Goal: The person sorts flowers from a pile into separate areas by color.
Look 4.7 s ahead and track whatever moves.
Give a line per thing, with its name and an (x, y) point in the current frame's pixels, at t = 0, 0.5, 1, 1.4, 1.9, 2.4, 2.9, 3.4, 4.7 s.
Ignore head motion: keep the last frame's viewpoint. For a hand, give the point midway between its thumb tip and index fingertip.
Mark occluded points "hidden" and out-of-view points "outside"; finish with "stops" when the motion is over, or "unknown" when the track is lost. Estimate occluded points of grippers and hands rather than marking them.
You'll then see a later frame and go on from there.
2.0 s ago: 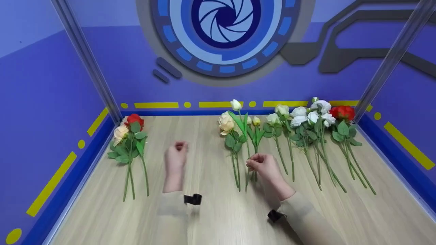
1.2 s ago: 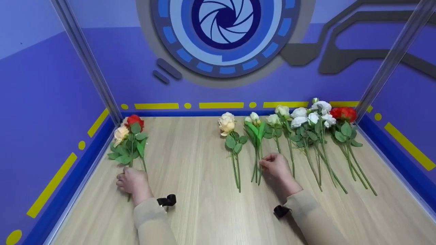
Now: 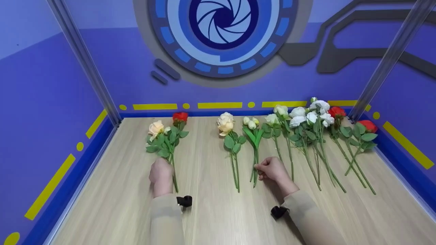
red rose: (172, 143) (173, 138) (187, 125) (209, 117) (226, 119) (235, 113) (301, 93) (356, 118) (354, 139)
left hand: (170, 171) (173, 166) (188, 154) (215, 152) (235, 156) (226, 154) (183, 161) (165, 169) (165, 171)
right hand: (259, 170) (259, 169) (258, 167) (243, 171) (234, 174) (245, 166) (294, 144) (349, 161) (352, 176)

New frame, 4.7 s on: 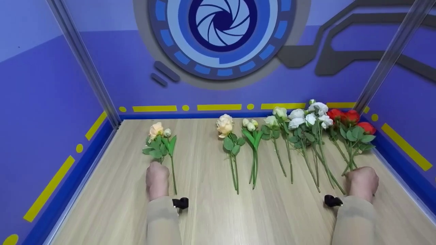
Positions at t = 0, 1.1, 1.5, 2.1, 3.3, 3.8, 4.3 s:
peach rose: (159, 152) (155, 134) (169, 122) (203, 124) (222, 149) (220, 151) (219, 149)
left hand: (164, 173) (164, 158) (179, 149) (212, 151) (208, 159) (179, 163) (172, 174)
right hand: (350, 178) (348, 158) (320, 146) (253, 162) (237, 182) stops

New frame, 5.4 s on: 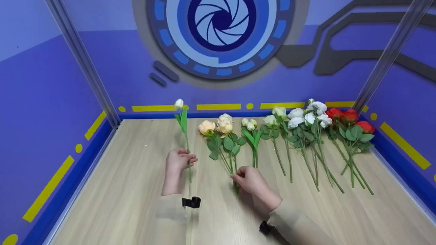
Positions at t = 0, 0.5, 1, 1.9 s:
white tulip: (186, 136) (215, 133) (229, 135) (254, 140)
left hand: (193, 156) (224, 155) (237, 159) (227, 151)
right hand: (236, 180) (228, 176) (235, 174) (261, 164)

